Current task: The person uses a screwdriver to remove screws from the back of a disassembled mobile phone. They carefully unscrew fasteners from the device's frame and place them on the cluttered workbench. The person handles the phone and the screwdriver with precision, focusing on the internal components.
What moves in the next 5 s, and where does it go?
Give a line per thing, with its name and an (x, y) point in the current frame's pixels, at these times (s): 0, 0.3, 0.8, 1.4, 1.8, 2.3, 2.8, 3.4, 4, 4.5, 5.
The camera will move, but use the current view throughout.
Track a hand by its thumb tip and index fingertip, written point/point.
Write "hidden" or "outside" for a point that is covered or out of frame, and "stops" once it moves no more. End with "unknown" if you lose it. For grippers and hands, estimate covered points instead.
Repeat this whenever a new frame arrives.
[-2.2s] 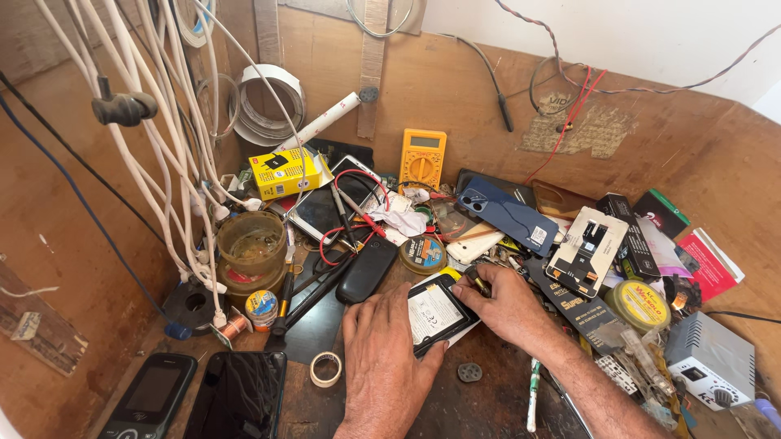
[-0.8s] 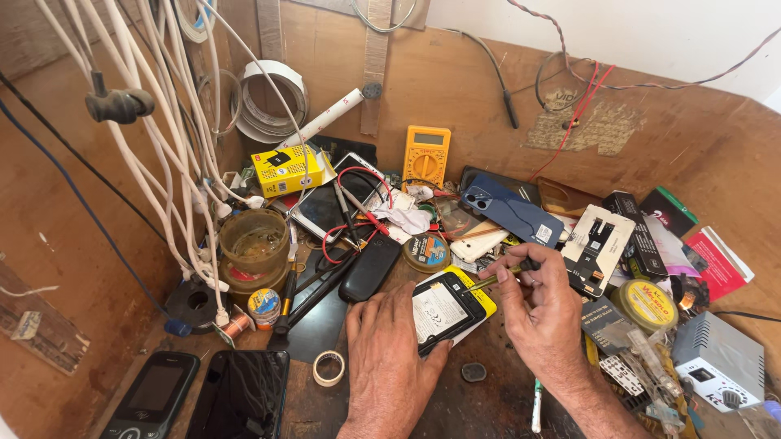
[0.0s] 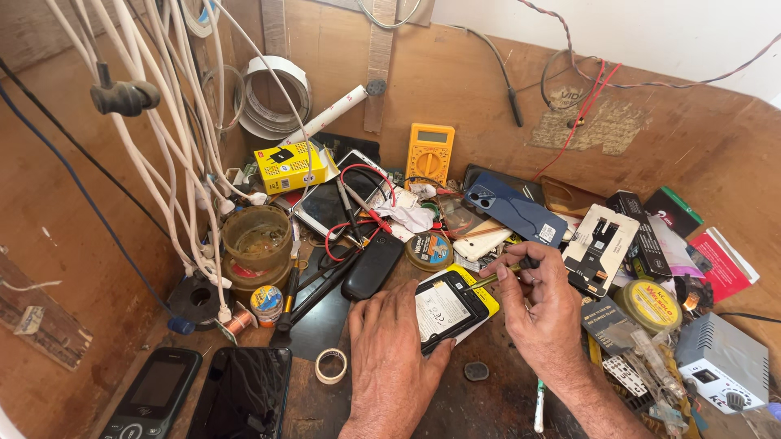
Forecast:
small brass-coloured screwdriver with black cap: (500, 276) (500, 276) (499, 274) (485, 262) (489, 257) (483, 263) (485, 262) (488, 261) (487, 260) (487, 259) (514, 252)
right hand: (502, 272)/(512, 252) (504, 274)/(511, 253) (497, 269)/(507, 251) (473, 264)/(490, 244) (478, 263)/(484, 242) (475, 267)/(483, 241) (474, 269)/(480, 238) (473, 264)/(484, 241) (475, 266)/(483, 242) (470, 263)/(490, 236) (502, 250)/(518, 224)

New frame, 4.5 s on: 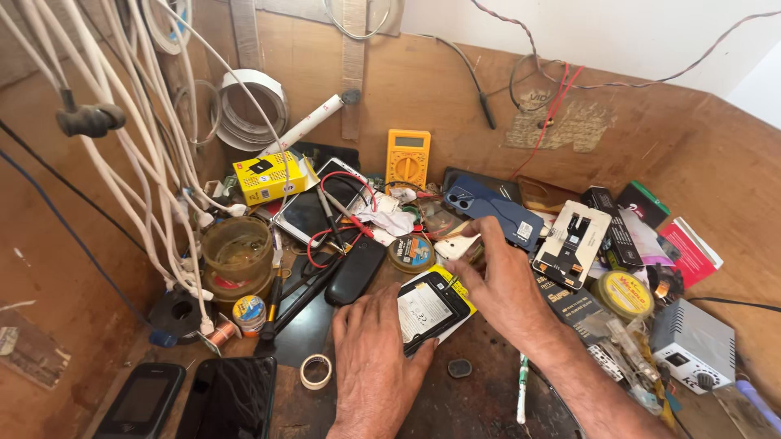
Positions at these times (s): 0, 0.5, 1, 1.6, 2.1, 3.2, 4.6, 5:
small brass-coloured screwdriver with black cap: (469, 257) (495, 249) (514, 308) (518, 316) (522, 319) (476, 261) (466, 264) (463, 264)
right hand: (453, 262)/(471, 235) (482, 248)/(497, 222) (489, 324)/(496, 309) (496, 333)/(504, 324) (499, 347)/(514, 334) (457, 268)/(461, 267) (446, 270)/(452, 270) (441, 271)/(450, 270)

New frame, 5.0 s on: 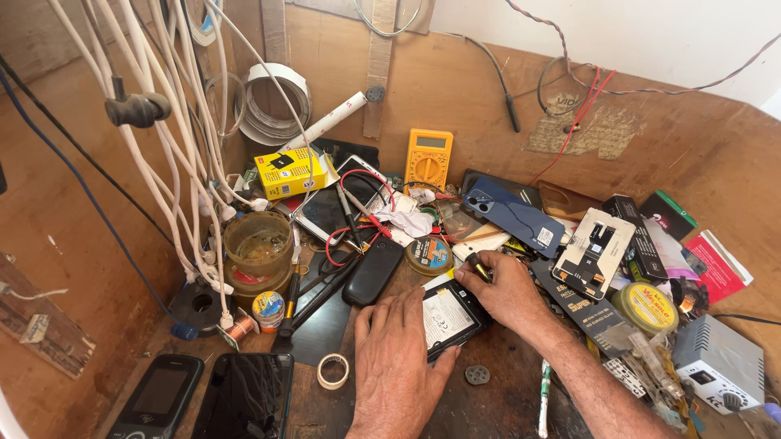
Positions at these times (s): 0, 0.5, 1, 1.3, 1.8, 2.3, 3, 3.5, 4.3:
small brass-coloured screwdriver with black cap: (481, 268) (485, 263) (509, 236) (502, 250) (492, 258) (490, 259) (482, 251) stops
right hand: (458, 274)/(466, 274) (461, 263)/(472, 257) (496, 248)/(497, 240) (495, 254)/(514, 224) (491, 261)/(501, 233) (491, 262)/(500, 233) (468, 250)/(482, 231) stops

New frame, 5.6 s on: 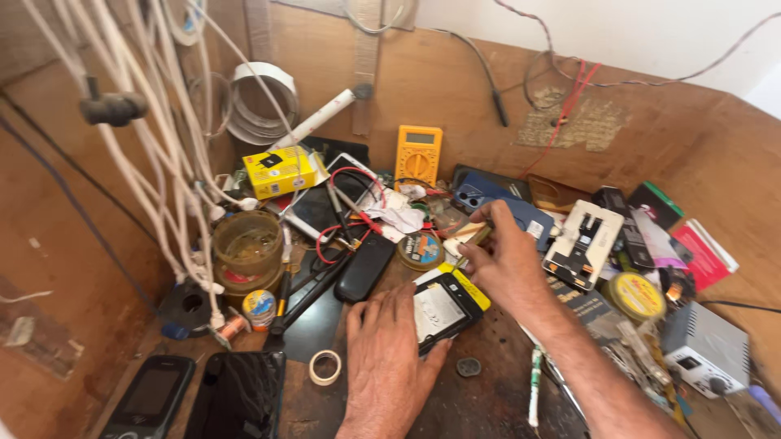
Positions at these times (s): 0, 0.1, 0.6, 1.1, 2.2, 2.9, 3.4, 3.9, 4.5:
small brass-coloured screwdriver with black cap: (475, 243) (479, 239) (531, 268) (520, 319) (518, 315) (514, 321) (506, 287) (488, 290) (485, 295)
left hand: (444, 344)/(410, 284) (443, 347)/(410, 280) (441, 341)/(412, 279) (441, 344)/(409, 279) (442, 344)/(409, 281) (440, 343)/(408, 280) (438, 344)/(407, 277) (437, 340)/(397, 275) (435, 341)/(395, 276)
right hand: (459, 246)/(474, 223) (461, 242)/(481, 221) (522, 267)/(528, 273) (496, 346)/(511, 334) (499, 322)/(496, 321) (495, 342)/(507, 333) (489, 296)/(495, 288) (468, 295)/(473, 298) (464, 302)/(466, 302)

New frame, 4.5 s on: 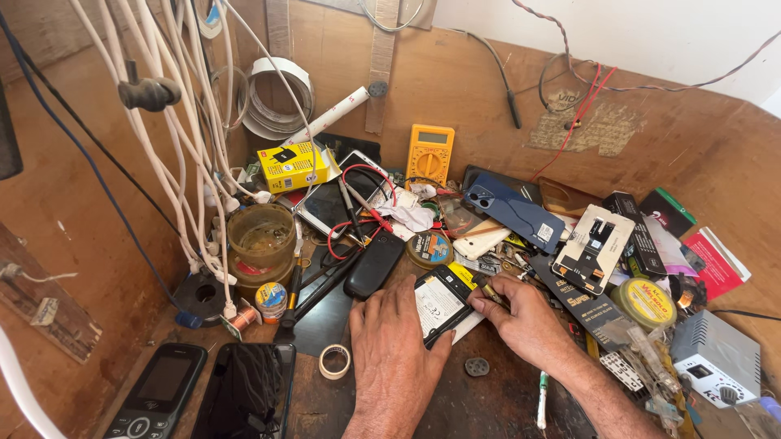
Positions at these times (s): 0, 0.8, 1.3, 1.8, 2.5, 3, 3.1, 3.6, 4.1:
small brass-coloured screwdriver with black cap: (495, 296) (500, 292) (501, 293) (503, 283) (513, 275) (529, 271) (527, 274) (522, 284) (519, 285)
right hand: (475, 302)/(476, 302) (477, 301)/(483, 303) (477, 302)/(485, 305) (485, 295)/(491, 301) (492, 275)/(511, 263) (524, 274)/(532, 253) (523, 273)/(537, 250) (516, 283)/(527, 258) (513, 284)/(523, 263)

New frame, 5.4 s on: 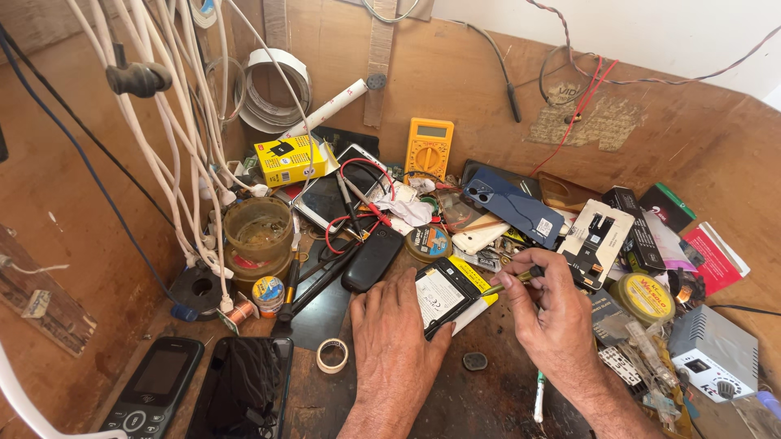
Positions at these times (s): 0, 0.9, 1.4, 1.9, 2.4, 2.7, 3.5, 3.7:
small brass-coloured screwdriver with black cap: (516, 279) (506, 269) (507, 262) (509, 267) (508, 264) stops
right hand: (509, 280)/(518, 261) (485, 276)/(505, 258) (486, 272)/(504, 249) (491, 278)/(500, 250) (482, 274)/(502, 254) (486, 272)/(503, 247) (486, 272)/(510, 251) (484, 273)/(504, 254)

